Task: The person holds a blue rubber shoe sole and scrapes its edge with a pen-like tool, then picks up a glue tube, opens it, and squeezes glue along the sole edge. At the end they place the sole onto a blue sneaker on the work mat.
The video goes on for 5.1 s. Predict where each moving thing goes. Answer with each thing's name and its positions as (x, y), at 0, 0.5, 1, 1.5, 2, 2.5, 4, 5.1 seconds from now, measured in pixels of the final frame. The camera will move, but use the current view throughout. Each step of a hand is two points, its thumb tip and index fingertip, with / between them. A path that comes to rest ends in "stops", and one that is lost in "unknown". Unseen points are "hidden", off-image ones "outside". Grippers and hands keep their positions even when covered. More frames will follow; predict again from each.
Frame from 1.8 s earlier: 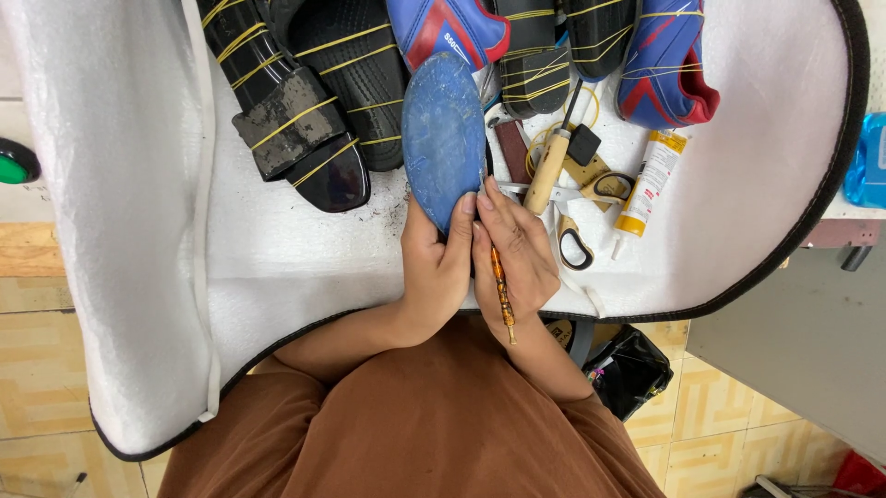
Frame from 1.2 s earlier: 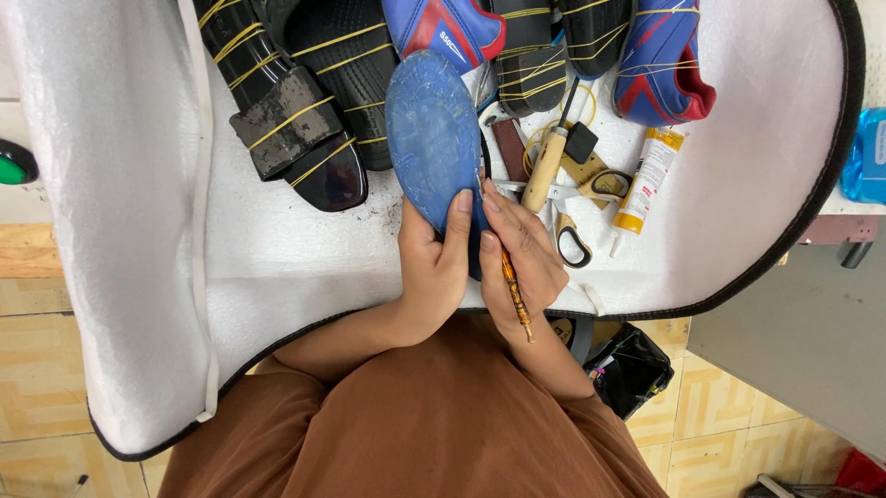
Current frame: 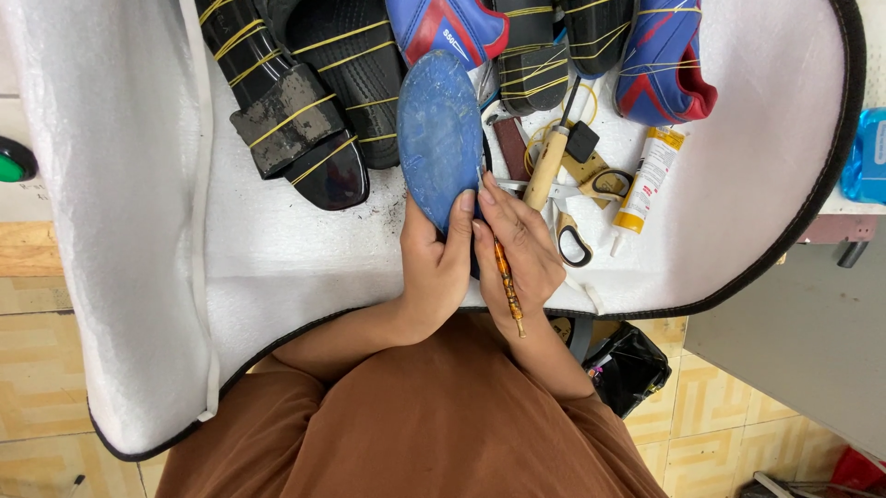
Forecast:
blue rubber shoe sole: (443, 156) (444, 154) (441, 154) (440, 153) (439, 157) (439, 160) (467, 185) hidden
orange pen-like scraping tool: (501, 260) (498, 256) (502, 256) (502, 253) (506, 256) (508, 261) (547, 192) hidden
left hand: (459, 200)/(455, 176) (461, 196)/(454, 175) (459, 196)/(453, 178) (458, 197)/(453, 173) (459, 198)/(452, 179) (457, 198)/(453, 176) (477, 211)/(465, 176) unknown
right hand: (480, 214)/(479, 191) (478, 210)/(477, 188) (477, 214)/(479, 188) (483, 217)/(481, 189) (480, 217)/(482, 189) (482, 223)/(481, 199) (500, 205)/(524, 182) (817, 460)/(844, 461)

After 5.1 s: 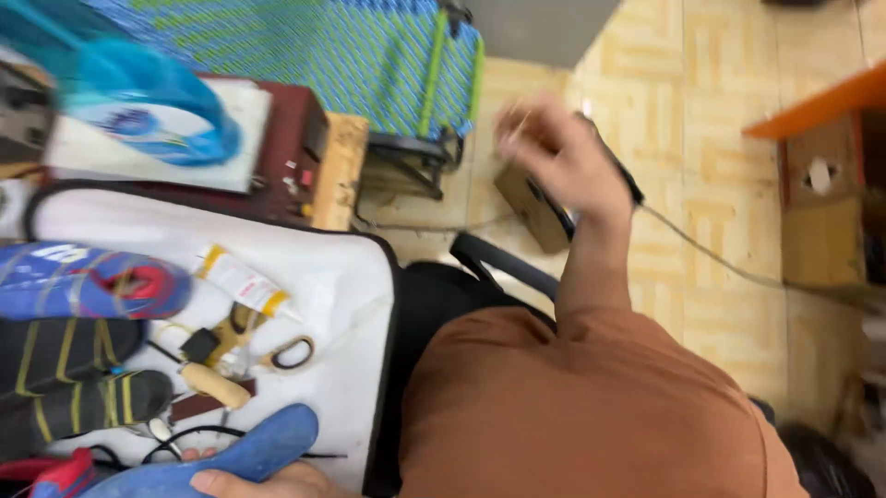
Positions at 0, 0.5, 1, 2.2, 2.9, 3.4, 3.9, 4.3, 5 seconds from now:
blue rubber shoe sole: hidden hidden (134, 420) outside outside outside outside outside outside
right hand: (508, 151)/(502, 135) (653, 106)/(673, 93) unknown

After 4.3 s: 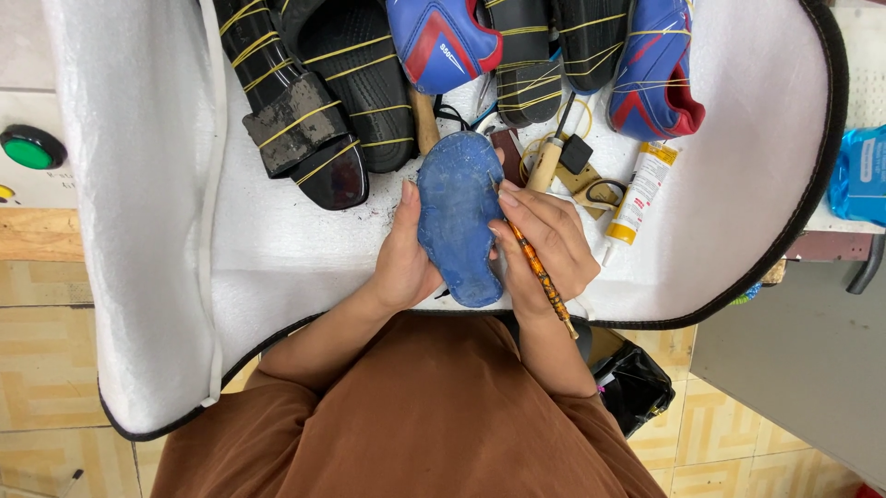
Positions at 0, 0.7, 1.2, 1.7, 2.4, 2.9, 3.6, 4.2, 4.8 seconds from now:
left hand: (414, 178)/(483, 164) (412, 178)/(483, 165) (417, 184)/(485, 173) (413, 182)/(483, 174) (416, 183)/(483, 172) (417, 176)/(490, 173) (423, 190)/(487, 185) stops
right hand: (488, 210)/(502, 199) (492, 212)/(495, 201) (495, 212)/(502, 200) (498, 217)/(503, 207) (493, 212)/(500, 201) (505, 213)/(508, 198) (485, 205)/(492, 194) (482, 204)/(489, 193) (479, 198)/(483, 191)

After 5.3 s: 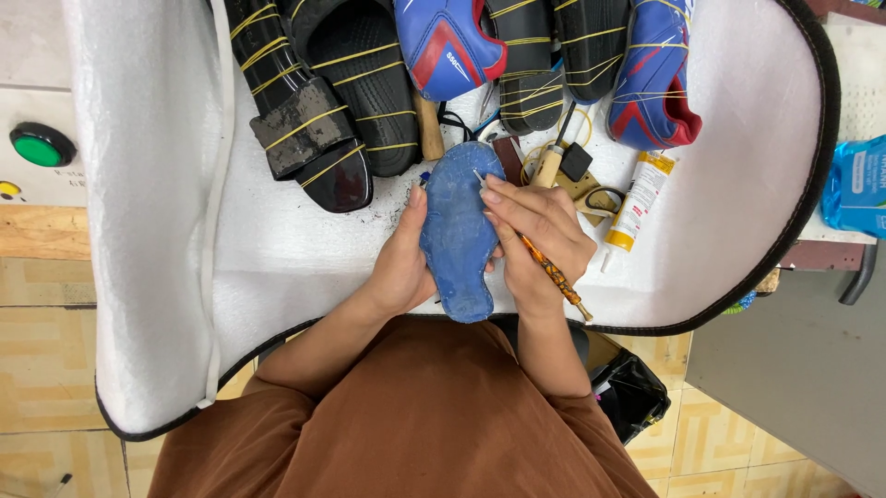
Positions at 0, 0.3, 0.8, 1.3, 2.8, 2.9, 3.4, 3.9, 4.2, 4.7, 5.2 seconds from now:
orange pen-like scraping tool: (534, 250) (535, 249) (517, 247) (513, 249) (519, 250) (515, 249) (505, 245) stops
left hand: (423, 196)/(485, 192) (424, 196)/(484, 193) (411, 187)/(477, 181) (410, 185)/(477, 179) (414, 185)/(478, 181) (413, 184)/(477, 178) stops
right hand: (482, 200)/(486, 193) (481, 201)/(488, 192) (493, 216)/(481, 186) (479, 215)/(476, 186) (488, 225)/(484, 184) (482, 221)/(480, 184) (468, 209)/(473, 178) (473, 214)/(481, 176) (479, 223)/(481, 186) (470, 209)/(476, 180) (473, 207)/(473, 181)

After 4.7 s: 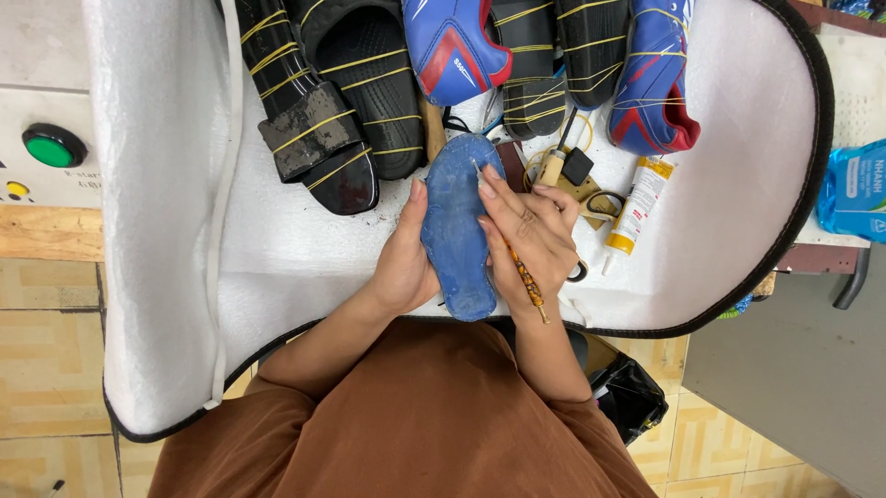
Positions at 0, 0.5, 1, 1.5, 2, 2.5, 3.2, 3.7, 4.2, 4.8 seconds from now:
orange pen-like scraping tool: (512, 249) (511, 249) (516, 246) (516, 244) (529, 244) (516, 245) (517, 243) (531, 249) (522, 246) (522, 248)

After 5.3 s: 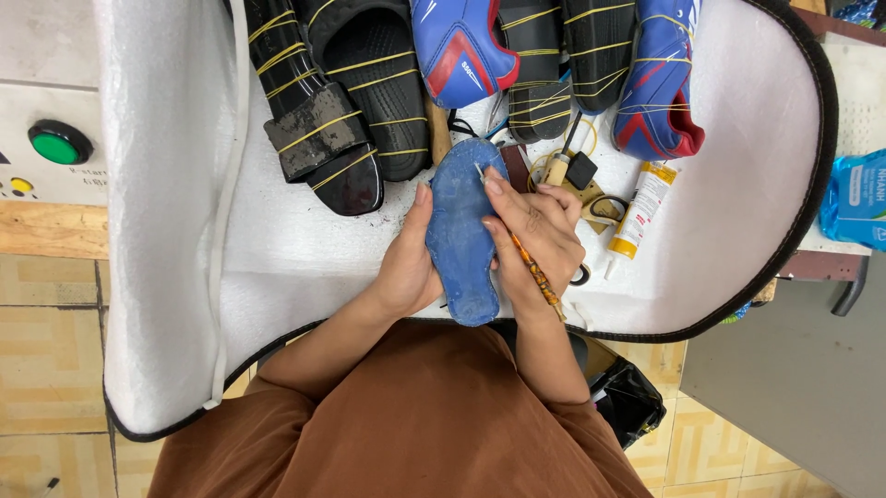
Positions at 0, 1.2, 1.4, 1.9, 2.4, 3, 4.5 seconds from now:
blue rubber shoe sole: (462, 228) (493, 229) (500, 229) (485, 233) (479, 224) (469, 226) (504, 269)
orange pen-like scraping tool: (522, 249) (633, 429) (648, 432) (677, 218) (685, 187) (673, 183) (673, 183)
left hand: (425, 185)/(487, 181) (450, 198)/(515, 192) (455, 197)/(524, 211) (452, 210)/(500, 161) (431, 197)/(505, 190) (490, 228)/(499, 208) (527, 261)/(528, 251)
right hand: (478, 217)/(490, 182) outside outside (709, 252)/(733, 224) (672, 240)/(712, 219) (622, 239)/(673, 211) (582, 210)/(572, 203)

